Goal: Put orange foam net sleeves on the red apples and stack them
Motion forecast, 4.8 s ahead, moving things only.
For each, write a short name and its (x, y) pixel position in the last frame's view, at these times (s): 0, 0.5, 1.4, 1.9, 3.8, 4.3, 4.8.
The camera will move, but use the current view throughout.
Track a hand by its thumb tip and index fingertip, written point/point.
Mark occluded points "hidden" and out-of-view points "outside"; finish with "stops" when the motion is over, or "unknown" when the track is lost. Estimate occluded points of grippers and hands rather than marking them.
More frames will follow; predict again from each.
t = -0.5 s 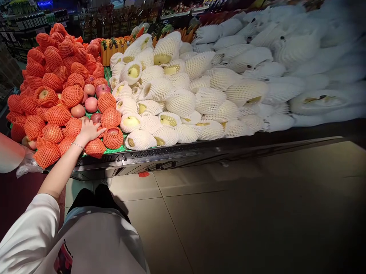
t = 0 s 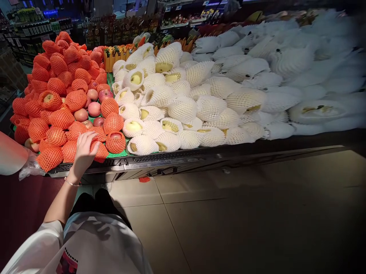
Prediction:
orange foam net sleeve: hidden (133, 190) (93, 159) (91, 156) (85, 177) (94, 198) (114, 183)
left hand: (98, 142)/(99, 134) (100, 170)/(104, 170) (81, 174)/(88, 168) (98, 182)/(102, 169) (82, 173)/(89, 175) unknown

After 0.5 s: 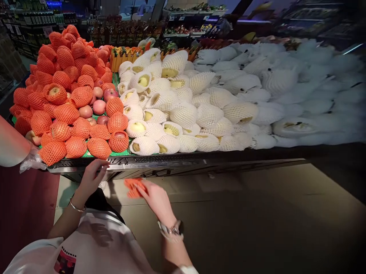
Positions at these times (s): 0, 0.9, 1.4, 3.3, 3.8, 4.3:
orange foam net sleeve: (134, 188) (101, 155) (97, 152) (89, 173) (99, 193) (119, 180)
left hand: (106, 166)/(110, 166) (88, 169)/(95, 164) (102, 178)/(107, 165) (86, 168)/(93, 171) unknown
right hand: (135, 184)/(138, 190) (109, 167)/(102, 159) (99, 171)/(117, 150) (107, 185)/(107, 168) (104, 196)/(110, 204) (113, 170)/(112, 156)

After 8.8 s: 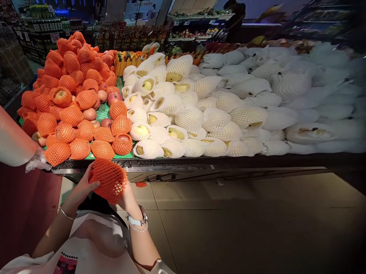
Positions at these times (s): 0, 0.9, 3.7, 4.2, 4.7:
orange foam net sleeve: (109, 180) (107, 177) (93, 179) (95, 171) (106, 174)
red apple: (103, 177) (103, 176) (93, 179) (95, 171) (106, 174)
left hand: (98, 181)/(99, 162) (97, 173)/(97, 166) (91, 165)/(100, 164) (81, 158)/(90, 159) (92, 164)/(97, 164)

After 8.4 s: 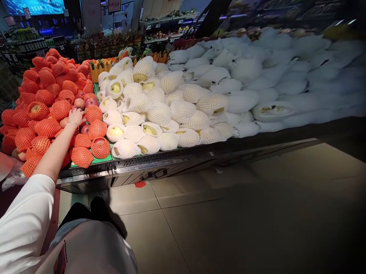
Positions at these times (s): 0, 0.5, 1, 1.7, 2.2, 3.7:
orange foam net sleeve: hidden hidden (135, 223) (84, 168) (83, 175) (82, 175)
left hand: (86, 119)/(86, 115) (84, 119)/(84, 112) (66, 166)/(74, 169) (77, 174)/(78, 172) (71, 180)/(74, 174) (79, 185)/(85, 176)

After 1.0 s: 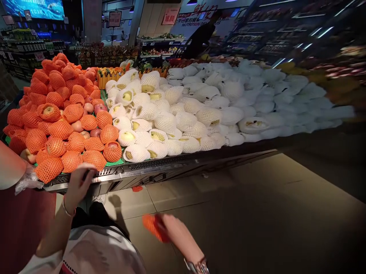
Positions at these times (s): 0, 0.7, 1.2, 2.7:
orange foam net sleeve: (156, 227) (109, 171) (109, 179) (103, 178)
left hand: (92, 169)/(98, 172) (103, 178)/(103, 175) (96, 183)/(100, 177) (98, 189)/(103, 180)
right hand: (151, 205)/(157, 217) (112, 173)/(108, 163) (116, 179)/(116, 154) (104, 178)/(103, 161)

